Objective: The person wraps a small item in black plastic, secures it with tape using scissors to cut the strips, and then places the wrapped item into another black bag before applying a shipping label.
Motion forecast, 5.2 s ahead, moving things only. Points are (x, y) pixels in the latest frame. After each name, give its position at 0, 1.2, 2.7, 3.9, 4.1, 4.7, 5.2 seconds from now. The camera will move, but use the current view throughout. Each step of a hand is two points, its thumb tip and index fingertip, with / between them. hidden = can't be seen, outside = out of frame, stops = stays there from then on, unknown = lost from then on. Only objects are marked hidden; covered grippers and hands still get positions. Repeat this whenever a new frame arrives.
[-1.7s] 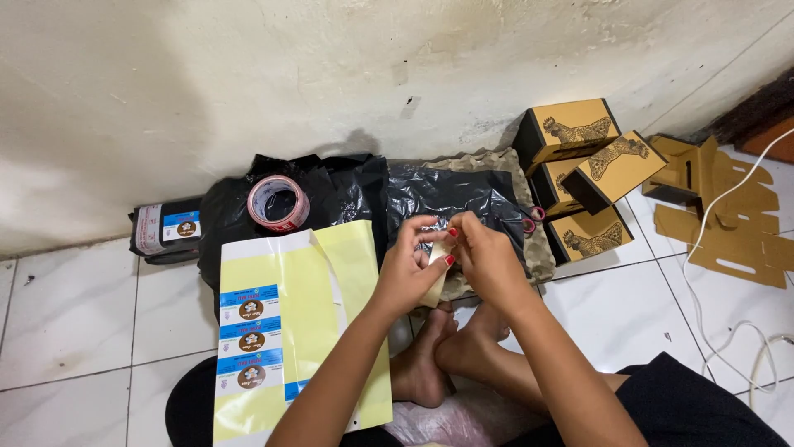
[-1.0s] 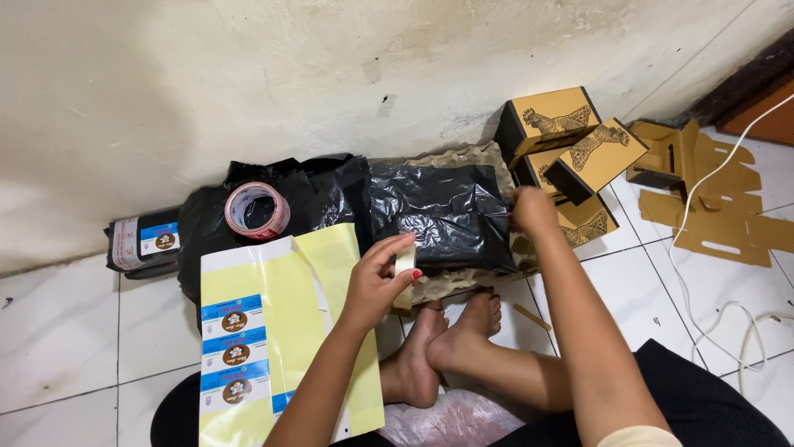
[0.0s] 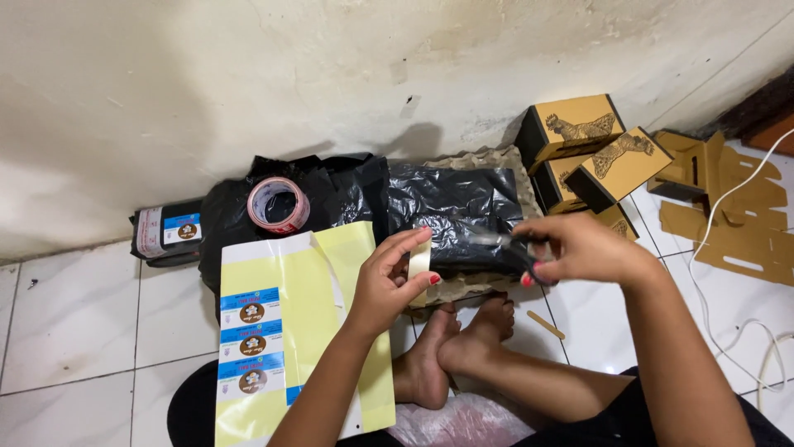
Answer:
clear tape roll: (419, 266) (416, 272) (432, 267) (441, 204) (442, 208) (468, 217) (473, 226)
pink-handled scissors: (509, 248) (483, 235) (504, 261) stops
left hand: (436, 273)/(429, 232) (436, 281)/(422, 228) (447, 277)/(456, 244) (511, 224)/(494, 154) (510, 225)/(481, 160) (485, 238)/(427, 159) (496, 244)/(455, 171)
right hand: (539, 273)/(510, 240) (510, 253)/(496, 228) (477, 218)/(473, 231) (465, 238)/(485, 216) (455, 250)/(475, 225) (512, 207)/(498, 183) (491, 214)/(486, 212)

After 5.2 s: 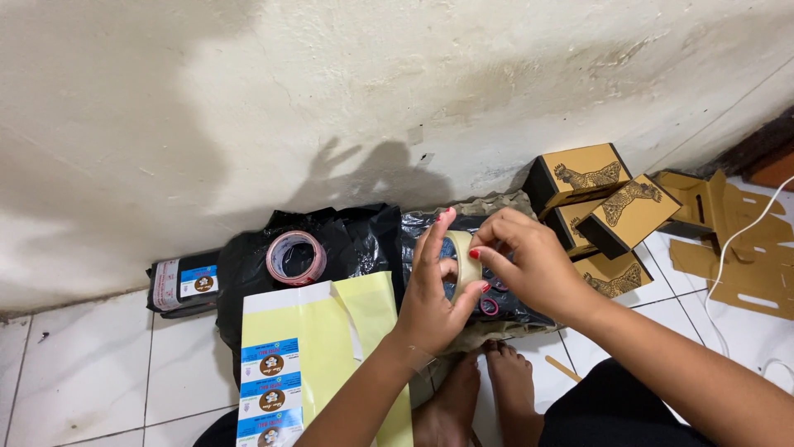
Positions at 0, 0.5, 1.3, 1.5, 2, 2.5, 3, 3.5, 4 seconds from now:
clear tape roll: (460, 262) (468, 265) (472, 270) (467, 267) (471, 284) (452, 289) (443, 281) (432, 277) (447, 287)
pink-handled scissors: (488, 297) (488, 297) (488, 297) (488, 297) (488, 297) (488, 297) (481, 280) (504, 260) (507, 268)
left hand: (482, 279)/(440, 213) (480, 285)/(462, 247) (486, 294)/(464, 242) (470, 280)/(446, 237) (486, 293)/(486, 257) (461, 286)/(461, 244) (454, 276)/(450, 233) (444, 277)/(436, 229) (463, 287)/(461, 238)
right hand: (478, 250)/(473, 247) (482, 239)/(485, 246) (489, 237)/(488, 242) (491, 239)/(491, 247) (487, 237)/(490, 241) (491, 277)/(490, 273) (497, 287)/(495, 278) (545, 269)/(515, 243) (534, 281)/(513, 260)

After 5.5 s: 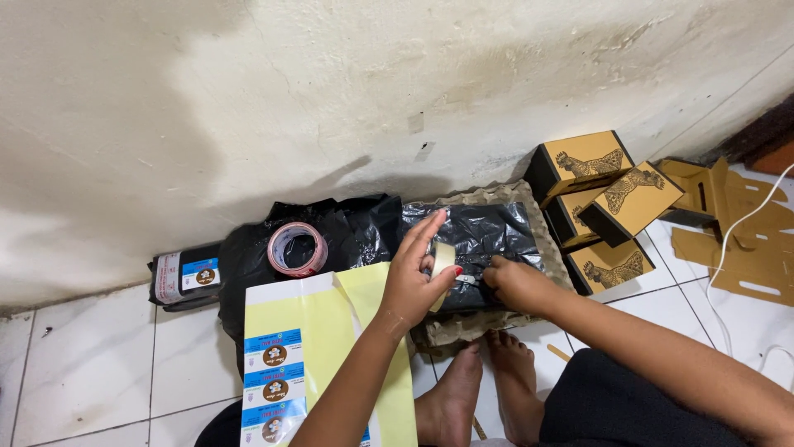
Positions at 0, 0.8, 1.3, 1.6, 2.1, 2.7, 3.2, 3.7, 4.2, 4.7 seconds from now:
clear tape roll: (442, 269) (466, 280) hidden hidden hidden (458, 281) (456, 250) (469, 244) (468, 251) (466, 269)
left hand: (453, 269)/(441, 213) (484, 289)/(486, 236) (473, 274)/(481, 241) (475, 278)/(480, 237) (476, 277)/(473, 224) (471, 270)/(465, 210) (473, 260)/(450, 192) (474, 263)/(454, 200) (466, 251)/(460, 227) (469, 266)/(482, 248)
right hand: (500, 295)/(490, 285) (487, 227)/(482, 224) (468, 291)/(460, 294) (459, 298)/(454, 294) (452, 297)/(458, 294) (481, 243)/(488, 233) (467, 237)/(465, 225) (488, 219)/(484, 216) (490, 221)/(486, 223) (487, 226)/(487, 227)

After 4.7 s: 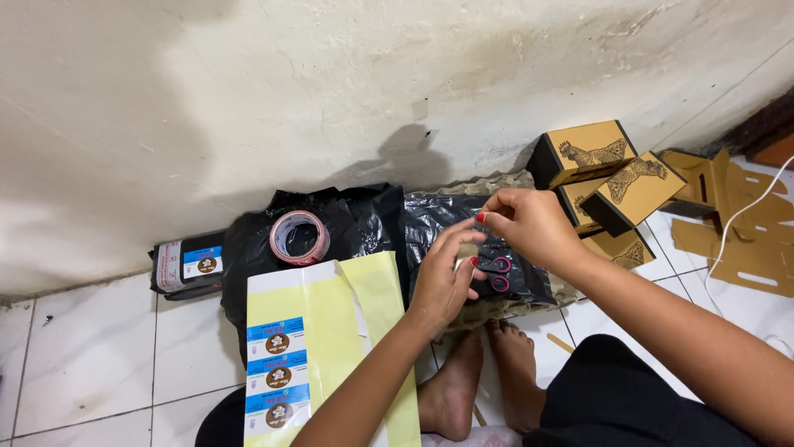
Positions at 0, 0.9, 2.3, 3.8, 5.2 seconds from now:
clear tape roll: (465, 261) (439, 257) (439, 256) (464, 253) (490, 262)
pink-handled scissors: (490, 271) (479, 270) (505, 240) (496, 281) (496, 281)
left hand: (468, 258)/(482, 240) (442, 247)/(444, 207) (443, 259)/(445, 212) (474, 262)/(468, 220) (479, 260)/(453, 201)
right hand: (487, 217)/(487, 218) (502, 280)/(489, 261) (534, 260)/(519, 249) (479, 240)/(472, 241) (519, 250)/(490, 237)

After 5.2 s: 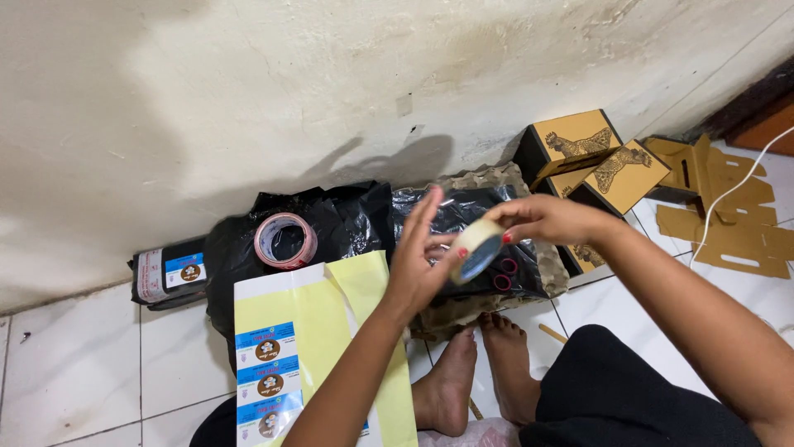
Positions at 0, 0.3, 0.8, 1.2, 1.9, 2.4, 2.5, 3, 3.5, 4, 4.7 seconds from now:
clear tape roll: (476, 251) (572, 151) (560, 135) (521, 182) (499, 205) (507, 190) (518, 165) (618, 145) (606, 162) (570, 166) (577, 173)
yellow and black rooster box: (622, 178) (622, 178) (622, 178) (622, 178) (622, 178) (622, 178) (622, 178) (622, 178) (609, 179) (592, 180) (594, 187)
left hand: (465, 249)/(437, 191) (448, 244)/(425, 194) (449, 248)/(427, 198) (464, 258)/(459, 210) (458, 268)/(447, 225) (468, 267)/(451, 224) (468, 269)/(452, 225) (470, 267)/(452, 225) (472, 270)/(454, 224) (473, 270)/(454, 223) (471, 278)/(477, 223)
right hand: (505, 238)/(476, 226) (594, 168)/(590, 167) (579, 151)/(580, 151) (530, 176)/(520, 158) (521, 248)/(510, 244) (515, 205)/(516, 205) (524, 189)/(524, 188) (618, 164)/(619, 163) (568, 201)/(600, 174) (551, 206)/(568, 184) (484, 233)/(476, 200)

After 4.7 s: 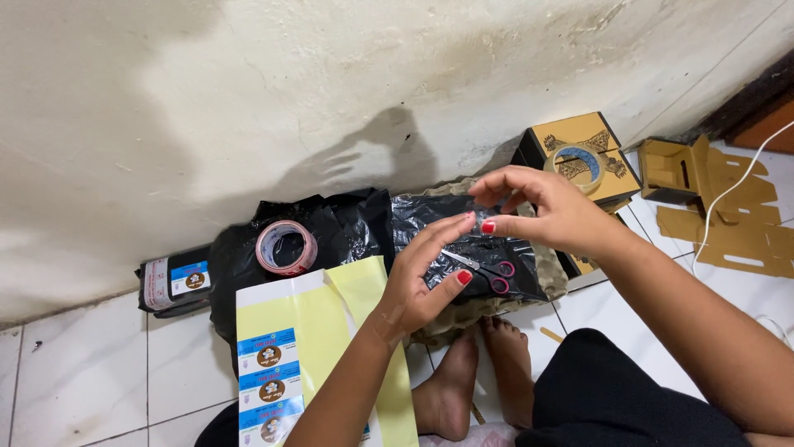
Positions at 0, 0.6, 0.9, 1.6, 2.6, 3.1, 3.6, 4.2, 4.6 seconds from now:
pink-handled scissors: (484, 269) (484, 269) (484, 269) (484, 269) (484, 269) (484, 269) (484, 269) (486, 255) (542, 231)
left hand: (469, 273)/(474, 219) (470, 270)/(476, 223) (475, 275)/(482, 229) (463, 256)/(461, 202) (495, 216)/(478, 186) (465, 214)/(463, 184) (432, 236)/(423, 219) (461, 292)/(464, 268) (462, 293)/(463, 261)
right hand: (482, 230)/(473, 198) (512, 221)/(487, 185) (491, 213)/(488, 210) (465, 328)/(465, 323) (424, 301)/(431, 305) (427, 300)/(450, 259) (487, 294)/(494, 256) (489, 286)/(492, 269) (547, 253)/(551, 238)

